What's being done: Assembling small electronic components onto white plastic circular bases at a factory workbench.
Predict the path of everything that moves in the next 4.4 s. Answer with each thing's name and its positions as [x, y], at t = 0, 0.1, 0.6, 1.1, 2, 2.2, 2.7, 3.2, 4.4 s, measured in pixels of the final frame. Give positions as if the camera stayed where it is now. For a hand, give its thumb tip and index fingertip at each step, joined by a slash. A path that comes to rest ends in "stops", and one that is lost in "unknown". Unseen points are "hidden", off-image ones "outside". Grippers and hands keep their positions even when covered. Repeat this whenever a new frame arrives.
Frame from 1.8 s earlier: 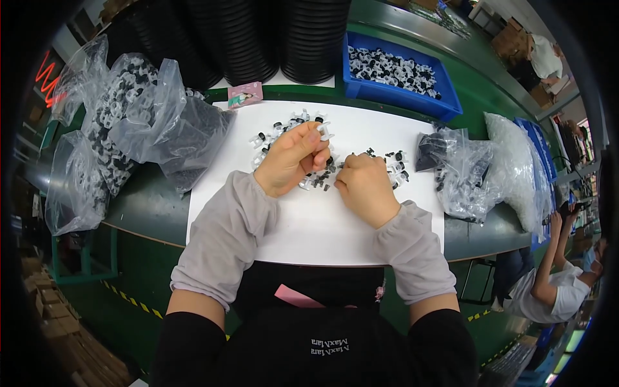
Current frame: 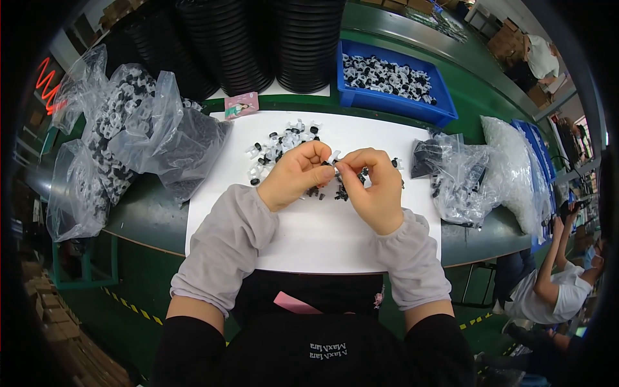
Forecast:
white plastic circular base with black part: [332, 163] [331, 163] [335, 161] [358, 118] hidden hidden hidden hidden hidden
white plastic circular base with black part: hidden hidden hidden hidden [315, 140] [318, 146] [330, 158] [331, 154] [330, 146]
left hand: [330, 169]/[329, 160] [331, 172]/[328, 161] [328, 165]/[325, 154] [296, 127]/[302, 125] [319, 143]/[317, 143] [315, 141]/[319, 143] [329, 165]/[330, 152] [331, 160]/[330, 154] [318, 139]/[328, 148]
right hand: [343, 168]/[352, 164] [342, 170]/[353, 162] [345, 168]/[344, 158] [356, 123]/[363, 112] [344, 173]/[343, 171] [340, 178]/[339, 175] [345, 158]/[343, 157] [341, 157]/[343, 149] [342, 159]/[339, 151]

